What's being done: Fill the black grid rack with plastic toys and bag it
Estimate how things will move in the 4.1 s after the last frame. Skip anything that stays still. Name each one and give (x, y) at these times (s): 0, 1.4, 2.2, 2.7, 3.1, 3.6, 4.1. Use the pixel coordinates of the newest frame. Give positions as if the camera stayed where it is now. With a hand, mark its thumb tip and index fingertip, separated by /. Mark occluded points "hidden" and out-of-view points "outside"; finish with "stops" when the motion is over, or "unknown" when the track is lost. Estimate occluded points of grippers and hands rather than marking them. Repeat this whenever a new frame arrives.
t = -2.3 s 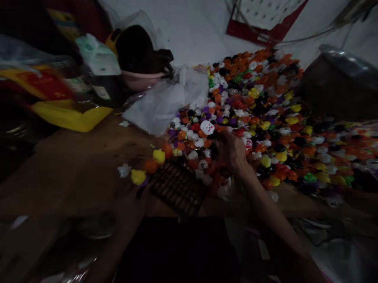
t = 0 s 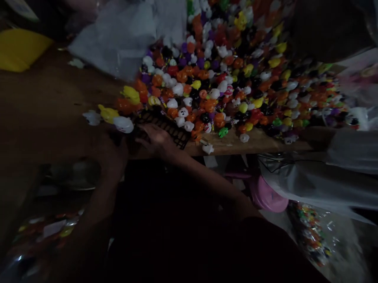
round yellow toy: hidden (156, 102) (155, 95) (173, 67) (163, 101) (164, 118) (143, 112)
right hand: (138, 139)/(139, 133) (172, 111)/(173, 114) (160, 100)/(156, 92) (160, 72)/(167, 72) (166, 115)/(173, 105) (168, 136)/(161, 129) (138, 123)/(138, 123)

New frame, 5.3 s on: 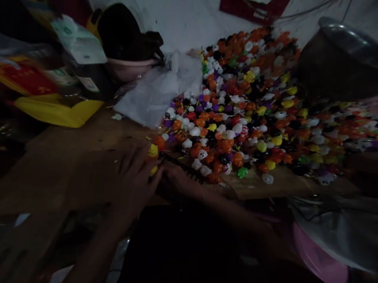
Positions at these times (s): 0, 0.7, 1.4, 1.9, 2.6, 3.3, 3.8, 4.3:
black grid rack: (180, 176) (174, 176) (173, 183) (166, 175) (166, 175) (166, 175) (166, 175) (159, 183)
round yellow toy: (154, 170) (134, 166) stops
purple and white toy bunch: hidden hidden (194, 103) (195, 115) (196, 133) (194, 116) (186, 207) (154, 216)
left hand: (158, 167)/(160, 160) (167, 178)/(173, 168) (174, 157)/(179, 147) (214, 131)/(210, 131) unknown

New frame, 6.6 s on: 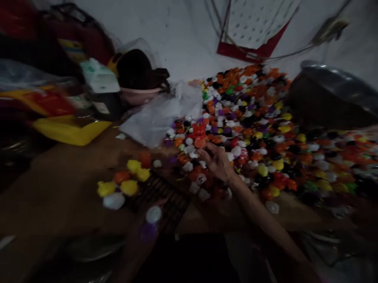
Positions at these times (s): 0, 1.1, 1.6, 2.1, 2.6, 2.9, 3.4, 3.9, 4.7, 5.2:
black grid rack: (164, 201) (150, 200) (154, 203) (157, 200) (161, 198) (165, 202) (166, 198) stops
purple and white toy bunch: (151, 222) (135, 236) (128, 218) (152, 219) (172, 219) (176, 223) (142, 268) (122, 261) (155, 217) (159, 225)
red plastic toy: (200, 131) (155, 164) (149, 163) (150, 167) stops
white toy with ears: hidden hidden hidden hidden hidden (240, 137) (191, 185) (174, 191) (178, 178) (178, 178)
left hand: (163, 207)/(164, 199) (148, 213)/(155, 207) (148, 212)/(148, 204) unknown
right hand: (197, 148)/(198, 152) (153, 172)/(153, 171) (151, 172)/(149, 170) (247, 160)/(241, 159) (254, 153)/(250, 151) (245, 151)/(245, 153) (183, 194)/(183, 191) (159, 207)/(167, 210) (211, 163)/(209, 164) (225, 139)/(224, 139)

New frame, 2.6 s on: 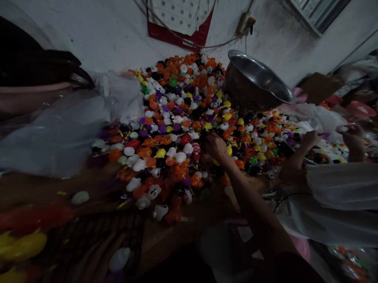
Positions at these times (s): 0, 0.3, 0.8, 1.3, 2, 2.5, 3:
black grid rack: (94, 244) (104, 245) (101, 243) stops
purple and white toy bunch: (119, 263) (126, 265) outside outside (82, 282) outside outside
white toy with ears: hidden (188, 132) (129, 213) (106, 231) (117, 205) stops
left hand: (126, 260)/(127, 237) (129, 263)/(130, 237) outside outside (102, 263)/(107, 272) (113, 244)/(121, 232) outside
right hand: (207, 143)/(204, 142) (195, 146)/(196, 147) (113, 235)/(119, 226) (76, 273)/(100, 262) (160, 171)/(159, 171) (175, 136)/(176, 136) (111, 216)/(114, 208)

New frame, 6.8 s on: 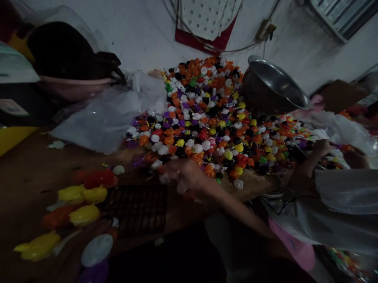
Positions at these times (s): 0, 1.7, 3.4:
orange pumpkin toy: (171, 169) (114, 204) (95, 221)
right hand: (167, 169)/(161, 170) (115, 216)/(112, 217) (112, 218)/(111, 216)

